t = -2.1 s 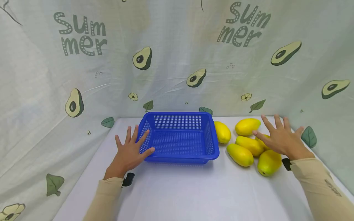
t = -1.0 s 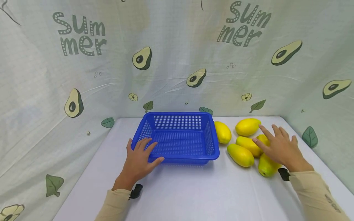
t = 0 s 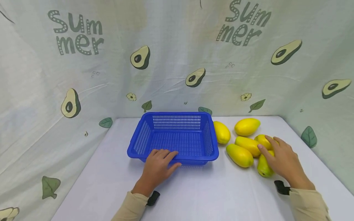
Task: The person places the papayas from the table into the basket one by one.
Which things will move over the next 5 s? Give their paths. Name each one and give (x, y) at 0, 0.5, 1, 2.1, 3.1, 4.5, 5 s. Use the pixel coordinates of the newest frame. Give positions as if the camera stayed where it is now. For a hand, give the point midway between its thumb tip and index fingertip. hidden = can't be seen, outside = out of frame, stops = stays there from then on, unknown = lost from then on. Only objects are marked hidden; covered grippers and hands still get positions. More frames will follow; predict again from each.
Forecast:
yellow papaya with green tip: (265, 165) (265, 165) (265, 165) (268, 163) (271, 162) (279, 158) (279, 154)
left hand: (180, 161) (178, 160) (176, 156) (175, 150) (173, 150) stops
right hand: (267, 141) (266, 147) (265, 149) (269, 153) (277, 154) (290, 150) (289, 146)

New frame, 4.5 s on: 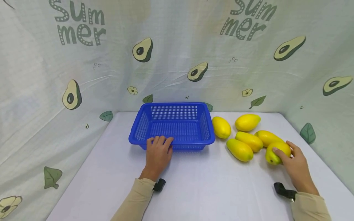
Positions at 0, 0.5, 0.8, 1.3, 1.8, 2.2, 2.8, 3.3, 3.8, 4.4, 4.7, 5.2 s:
yellow papaya with green tip: (278, 153) (278, 149) (274, 146) (266, 140) (264, 134) (258, 129) (248, 122) (236, 116) (222, 113) (214, 108) (211, 108) (203, 103)
right hand: (288, 146) (287, 142) (285, 140) (276, 131) (274, 125) (268, 119) (257, 113) (245, 107) (229, 105) (219, 99) (216, 100) (206, 95)

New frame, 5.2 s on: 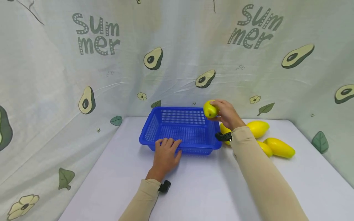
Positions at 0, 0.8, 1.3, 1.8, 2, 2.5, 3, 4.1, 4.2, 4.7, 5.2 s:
yellow papaya with green tip: (211, 109) (195, 106) (186, 112) (184, 116) (179, 117) (166, 126) stops
right hand: (213, 101) (197, 98) (186, 103) (178, 110) (174, 109) (173, 107) (186, 103) (215, 100) (217, 100) (226, 105) (232, 111)

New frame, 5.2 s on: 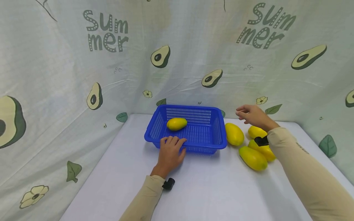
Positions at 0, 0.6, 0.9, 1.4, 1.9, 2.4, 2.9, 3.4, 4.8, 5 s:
large yellow papaya: (234, 134) (234, 134) (234, 134) (237, 135) (235, 134) (234, 134) (236, 131) (237, 125) (242, 120) (243, 119)
right hand: (238, 111) (238, 123) (239, 125) (237, 128) (234, 131) (233, 130) (236, 125) (241, 119) (249, 112) (250, 112)

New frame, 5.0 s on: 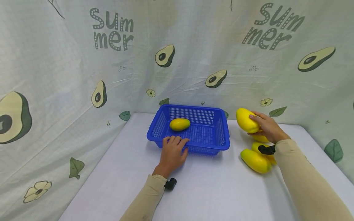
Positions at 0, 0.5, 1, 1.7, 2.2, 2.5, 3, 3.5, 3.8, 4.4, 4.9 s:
large yellow papaya: (248, 120) (246, 118) (242, 115) (239, 109) (233, 105) (226, 105) (216, 108) (209, 109) (203, 111) (192, 113) (182, 113)
right hand: (254, 113) (253, 112) (250, 108) (246, 102) (239, 99) (232, 97) (220, 100) (210, 103) (203, 106) (191, 108) (182, 108)

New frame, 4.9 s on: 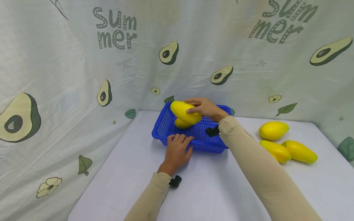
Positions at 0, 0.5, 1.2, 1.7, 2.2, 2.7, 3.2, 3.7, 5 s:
large yellow papaya: (186, 112) (180, 130) stops
right hand: (187, 106) (196, 106) (218, 105) (228, 104) (237, 103) (251, 103) (266, 107) (281, 110) (315, 133)

